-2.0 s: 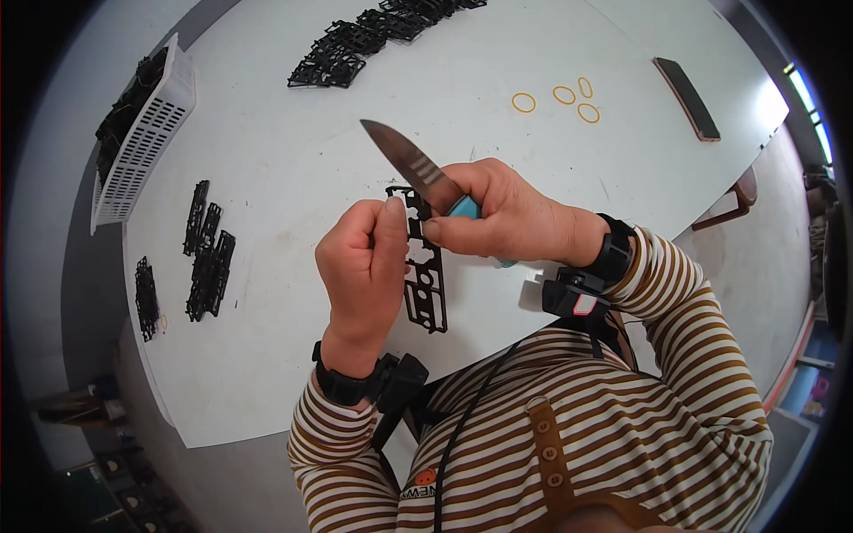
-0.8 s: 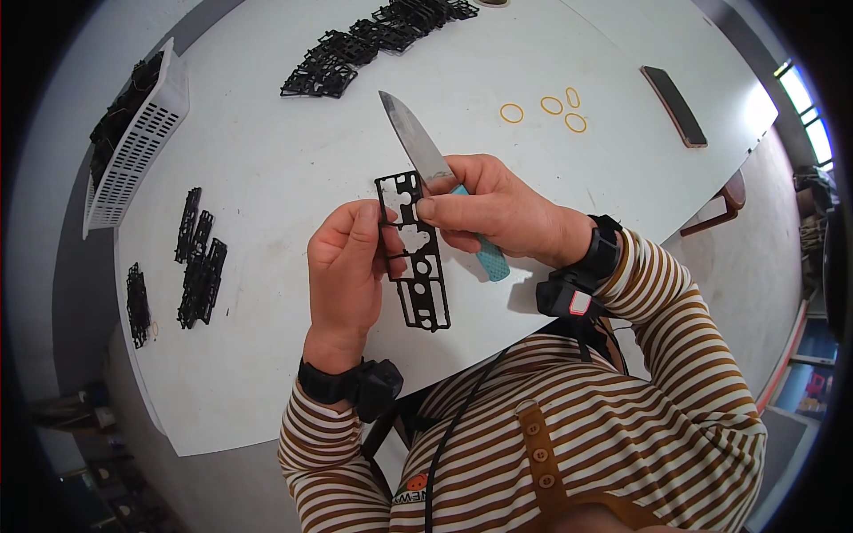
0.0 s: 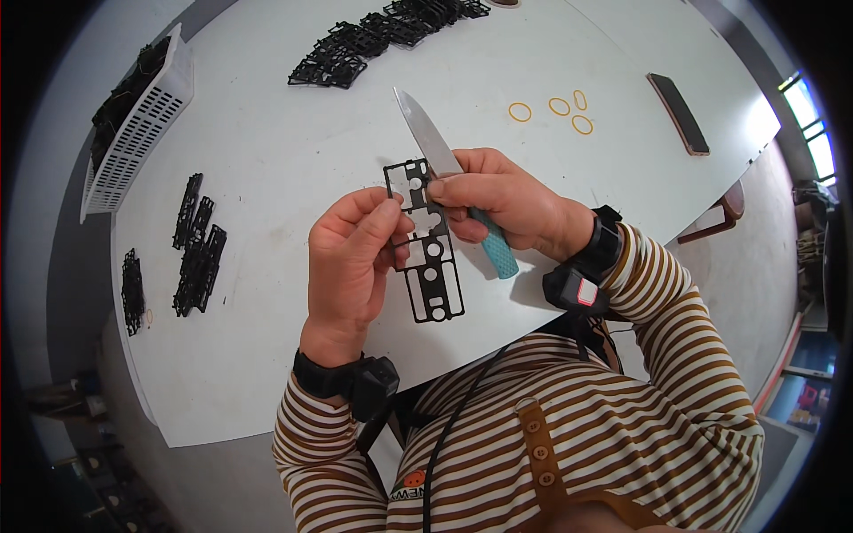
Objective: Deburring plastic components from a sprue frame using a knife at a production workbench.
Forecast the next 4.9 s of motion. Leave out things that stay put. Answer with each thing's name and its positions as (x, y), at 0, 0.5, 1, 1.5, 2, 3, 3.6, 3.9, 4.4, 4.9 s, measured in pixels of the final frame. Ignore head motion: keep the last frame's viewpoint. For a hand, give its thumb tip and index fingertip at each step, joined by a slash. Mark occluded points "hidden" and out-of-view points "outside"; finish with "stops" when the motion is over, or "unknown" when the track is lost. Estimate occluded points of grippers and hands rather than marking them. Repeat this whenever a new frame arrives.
knife with teal handle: (453, 180) (446, 179) (443, 191) (452, 216) (462, 189) (455, 171) (459, 173) (455, 185) (452, 193) (441, 198)
black plastic frame: (424, 241) (401, 245) (338, 239) (359, 241) (364, 239) (389, 225) (409, 240) (413, 257) (409, 265) (355, 231)
left hand: (387, 202)/(396, 203) (379, 202)/(397, 191) (339, 208)/(352, 188) (361, 215)/(367, 199) (363, 218)/(371, 200) (358, 200)/(357, 189) (375, 206)/(383, 193) (372, 202)/(386, 194) (373, 203)/(395, 195) (401, 212)/(389, 187)
right hand: (434, 192)/(436, 198) (435, 184)/(437, 203) (446, 196)/(447, 188) (444, 216)/(452, 210) (457, 199)/(460, 190) (428, 170)/(423, 184) (434, 172)/(436, 183) (433, 181)/(441, 194) (428, 193)/(440, 204) (423, 168)/(417, 185)

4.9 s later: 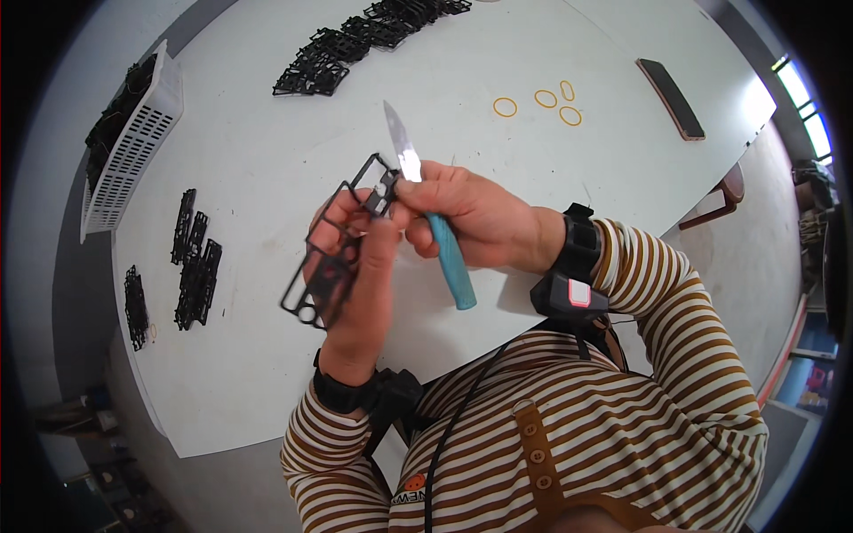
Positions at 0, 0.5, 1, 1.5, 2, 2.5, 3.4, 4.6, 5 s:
knife with teal handle: (425, 203) (435, 199) (440, 212) (440, 217) (422, 192) (418, 215) (424, 167) (466, 112) (486, 111)
black plastic frame: (341, 241) (297, 230) (320, 228) (309, 225) (332, 213) (334, 221) (397, 246) (311, 70) (333, 63)
left hand: (384, 220)/(372, 195) (329, 216)/(332, 222) (354, 225)/(355, 232) (343, 220)/(345, 225) (348, 208)/(353, 200) (281, 208)/(296, 217) (377, 226)/(382, 227) (301, 52)/(299, 57) (309, 35)/(311, 35)
right hand: (405, 174)/(401, 191) (435, 202)/(424, 187) (439, 223)/(436, 213) (426, 211)/(435, 206) (393, 208)/(406, 215) (392, 234)/(402, 239) (394, 188)/(396, 193) (462, 94)/(458, 119) (476, 93)/(472, 118)

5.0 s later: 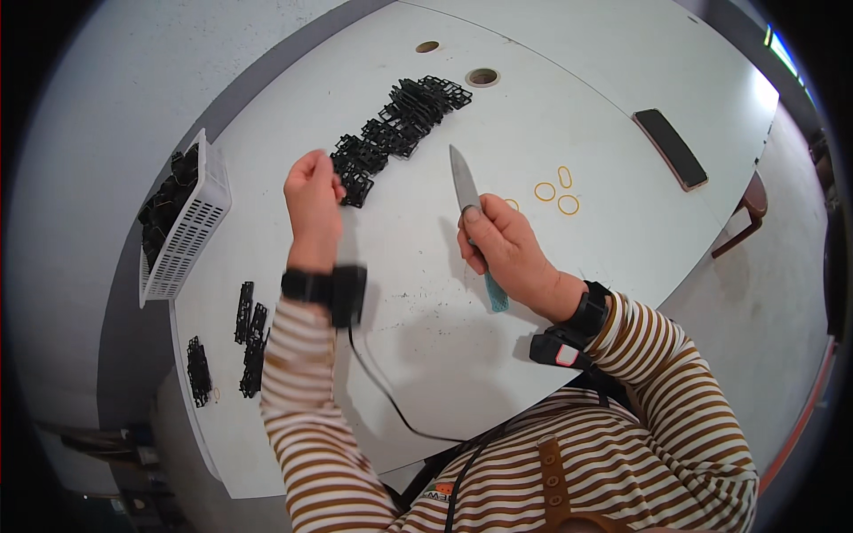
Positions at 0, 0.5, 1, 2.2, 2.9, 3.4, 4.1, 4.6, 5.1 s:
knife with teal handle: (476, 227) (474, 222) (470, 243) (508, 248) (603, 235) (612, 238) (648, 254) (588, 272) (506, 273)
left hand: (326, 159)/(328, 156) outside/(563, 491) outside (318, 316)/(290, 292) (371, 278)/(343, 242) unknown
right hand: (465, 213)/(465, 235) (466, 199)/(466, 217) (457, 226)/(457, 242) (506, 220)/(493, 226) (608, 211)/(596, 213) (616, 217)/(605, 219) (652, 233)/(641, 232) (590, 249)/(579, 254) (503, 246)/(501, 255)

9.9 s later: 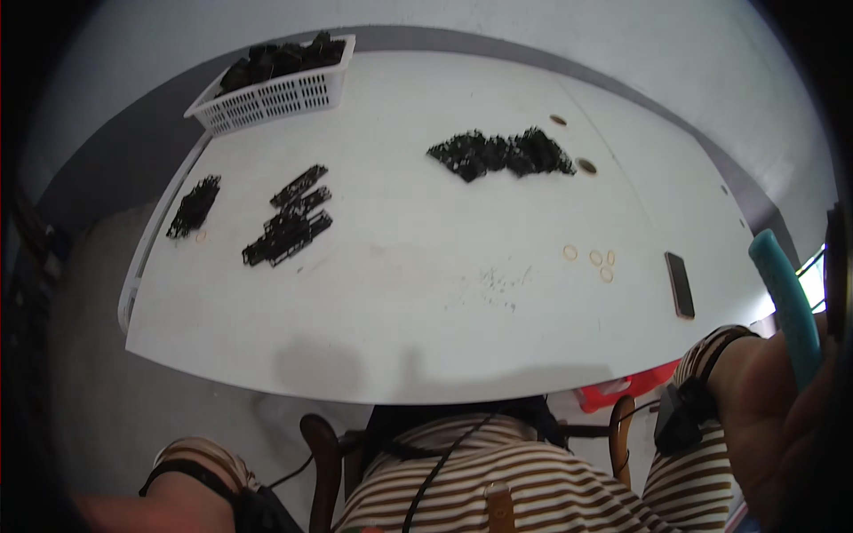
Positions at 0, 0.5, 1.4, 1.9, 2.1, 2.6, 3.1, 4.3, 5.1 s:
knife with teal handle: (804, 353) (694, 301) (574, 274) (556, 274) (555, 278) (529, 257) (548, 264) (540, 266) (541, 268)
black plastic frame: hidden (273, 228) (273, 228) (274, 233) (252, 213) (489, 241) (522, 263) (515, 271) (516, 272)

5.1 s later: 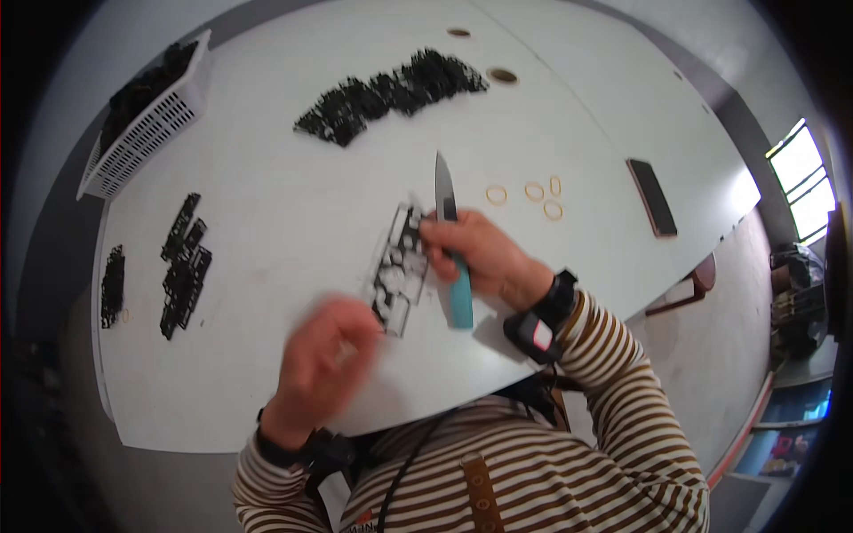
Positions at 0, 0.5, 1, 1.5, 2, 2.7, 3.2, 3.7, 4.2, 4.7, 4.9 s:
knife with teal handle: (449, 237) (447, 236) (441, 240) (438, 246) (441, 247) (439, 248) (441, 247) (432, 242) (456, 209) (438, 203) (442, 204)
black plastic frame: (400, 270) (384, 256) (378, 266) (386, 285) (382, 290) (372, 288) (376, 289) (366, 277) (299, 265) hidden hidden
left hand: (374, 347)/(374, 329) outside/(479, 531) outside/(446, 513) (363, 269)/(395, 278) (345, 277)/(394, 272) (339, 278)/(369, 264) (355, 289)/(378, 271) (337, 272)/(368, 257) (287, 282)/(313, 270) unknown
right hand: (424, 224)/(426, 243) (420, 214)/(417, 233) (413, 222)/(414, 242) (408, 247)/(411, 260) (416, 250)/(413, 266) (419, 237)/(411, 253) (416, 254)/(404, 253) (409, 232)/(398, 243) (448, 175)/(434, 185) (426, 181)/(420, 190) (434, 182)/(427, 190)

